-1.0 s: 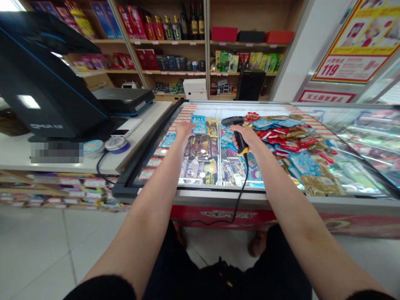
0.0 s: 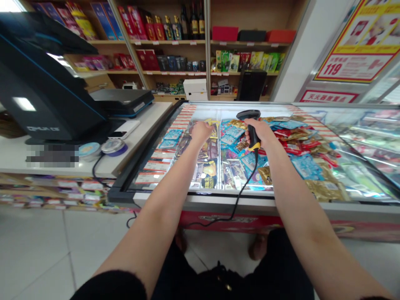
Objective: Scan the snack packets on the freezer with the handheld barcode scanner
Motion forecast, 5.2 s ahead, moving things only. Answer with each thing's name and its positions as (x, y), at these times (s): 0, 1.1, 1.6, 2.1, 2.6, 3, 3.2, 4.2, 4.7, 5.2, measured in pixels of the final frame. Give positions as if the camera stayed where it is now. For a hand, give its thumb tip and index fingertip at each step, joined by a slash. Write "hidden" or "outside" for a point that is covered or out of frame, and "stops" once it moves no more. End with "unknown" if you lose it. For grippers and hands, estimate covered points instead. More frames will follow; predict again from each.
black and yellow barcode scanner: (251, 122) (258, 126) (250, 129) (249, 130) (239, 130) (215, 130) (210, 132) (254, 126) (253, 129) (248, 133)
blue snack packet: (233, 132) (236, 123) (226, 122) (225, 121) (219, 124) (188, 127) (178, 134) stops
blue snack packet: (228, 140) (228, 140) (228, 140) (228, 140) (228, 140) (228, 140) (228, 140) (228, 140) (231, 137) (223, 125)
right hand: (245, 120)/(246, 124) (250, 123)/(252, 128) (242, 129)/(246, 133) (242, 131)/(244, 134) (232, 130)/(235, 135) (209, 130)/(212, 135) (204, 133)/(207, 137) (248, 126)/(250, 129) (246, 129)/(248, 133) (241, 134)/(244, 138)

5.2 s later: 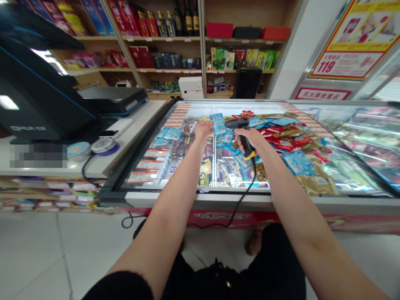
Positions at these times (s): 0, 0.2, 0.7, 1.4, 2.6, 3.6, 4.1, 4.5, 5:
black and yellow barcode scanner: (241, 130) (240, 131) (240, 132) (238, 132) (207, 127) (244, 127) (249, 129) (239, 131) (236, 133)
blue snack packet: (217, 123) (217, 123) (216, 123) hidden (173, 133) (166, 138) stops
blue snack packet: hidden hidden hidden hidden hidden (224, 134) (227, 133) (220, 129) (212, 125)
right hand: (234, 132)/(238, 136) (234, 133)/(238, 138) (235, 133)/(237, 138) (231, 135)/(236, 140) (199, 129)/(205, 133) (238, 127)/(240, 131) (241, 128)/(245, 133) (231, 131)/(235, 137) (229, 134)/(233, 140)

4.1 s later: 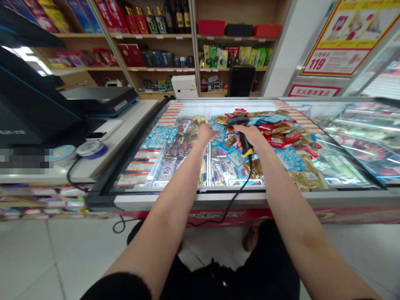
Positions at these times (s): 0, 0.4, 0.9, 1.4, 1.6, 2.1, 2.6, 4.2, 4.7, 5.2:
black and yellow barcode scanner: (241, 127) (230, 130) (228, 131) (229, 132) (229, 132) (228, 133) (221, 126) (251, 121) (249, 121) (236, 128)
blue snack packet: (219, 132) (212, 128) (204, 124) (205, 123) (205, 123) (207, 124) (188, 128) (147, 149) stops
gold snack packet: (221, 121) (221, 121) (221, 121) (221, 121) (221, 121) (221, 121) (221, 121) (221, 121) (216, 122) (211, 123)
right hand: (233, 127)/(237, 132) (223, 130)/(227, 136) (221, 133)/(225, 139) (222, 133)/(226, 139) (222, 134)/(227, 141) (222, 134)/(226, 140) (213, 126)/(217, 132) (246, 117)/(247, 124) (243, 118)/(245, 124) (230, 126)/(233, 131)

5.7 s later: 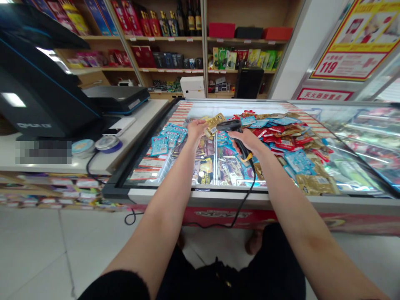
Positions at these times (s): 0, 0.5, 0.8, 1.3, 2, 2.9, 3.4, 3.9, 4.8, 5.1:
black and yellow barcode scanner: (234, 132) (234, 133) (235, 134) (220, 129) (217, 129) (271, 125) (271, 124) (250, 128) (245, 130) (245, 131)
gold snack packet: (214, 123) (215, 123) (215, 124) (199, 126) (163, 130) (156, 136) stops
blue snack packet: hidden hidden hidden hidden hidden (252, 119) (251, 118) (228, 119) (223, 120) (224, 120)
left hand: (208, 126)/(206, 123) (210, 125)/(207, 123) (210, 125)/(208, 123) (192, 128)/(190, 126) (162, 134)/(161, 133) unknown
right hand: (226, 134)/(234, 141) (228, 137)/(235, 144) (228, 136)/(235, 141) (212, 130)/(218, 135) (210, 130)/(215, 135) (266, 123)/(266, 129) (265, 124)/(265, 128) (242, 127)/(246, 132) (238, 131)/(242, 139) (239, 131)/(242, 137)

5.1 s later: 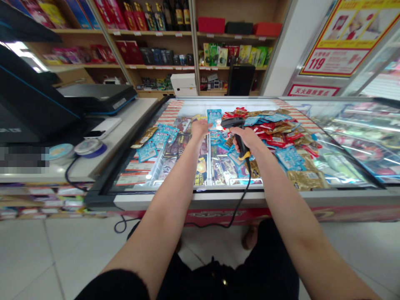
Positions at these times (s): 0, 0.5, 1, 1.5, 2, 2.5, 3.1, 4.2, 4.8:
black and yellow barcode scanner: (236, 129) (237, 129) (236, 129) (209, 124) (195, 135) (254, 123) (240, 125) (236, 128) (235, 129)
blue snack packet: (214, 119) (215, 119) (212, 123) (163, 124) (167, 134) (169, 141) stops
blue and gold snack packet: hidden hidden hidden hidden hidden (229, 138) (218, 128) (212, 122) (208, 123)
left hand: (214, 124)/(209, 123) (213, 126)/(210, 124) (208, 128)/(205, 125) (166, 128)/(161, 127) (167, 131)/(165, 126) (233, 141)/(226, 136) (215, 135)/(216, 127) (207, 126)/(209, 121) (205, 126)/(205, 117)
right hand: (230, 129)/(234, 136) (231, 130)/(233, 136) (230, 129)/(232, 134) (202, 124)/(206, 130) (189, 135)/(192, 140) (248, 122)/(248, 127) (234, 123)/(235, 129) (230, 129)/(234, 136) (228, 129)/(232, 136)

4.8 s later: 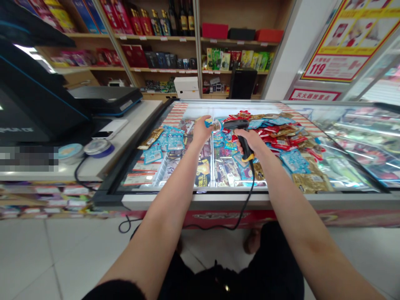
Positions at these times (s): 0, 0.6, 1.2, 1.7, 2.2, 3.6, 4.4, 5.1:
black and yellow barcode scanner: (240, 132) (217, 128) (236, 127) (256, 124) (251, 125) (245, 127) (239, 128) (226, 132)
blue and gold snack packet: (213, 125) (164, 133) (156, 136) (156, 136) (156, 136) (156, 136) (156, 136) hidden
red snack packet: hidden hidden hidden hidden (226, 123) (223, 124) (199, 124) hidden
left hand: (210, 128)/(210, 119) (160, 132)/(156, 127) (198, 123)/(199, 119) unknown
right hand: (234, 132)/(237, 138) (211, 129)/(216, 135) (230, 127)/(232, 133) (249, 125)/(252, 129) (246, 124)/(246, 128) (242, 124)/(243, 132) (235, 125)/(235, 131) (221, 130)/(221, 136)

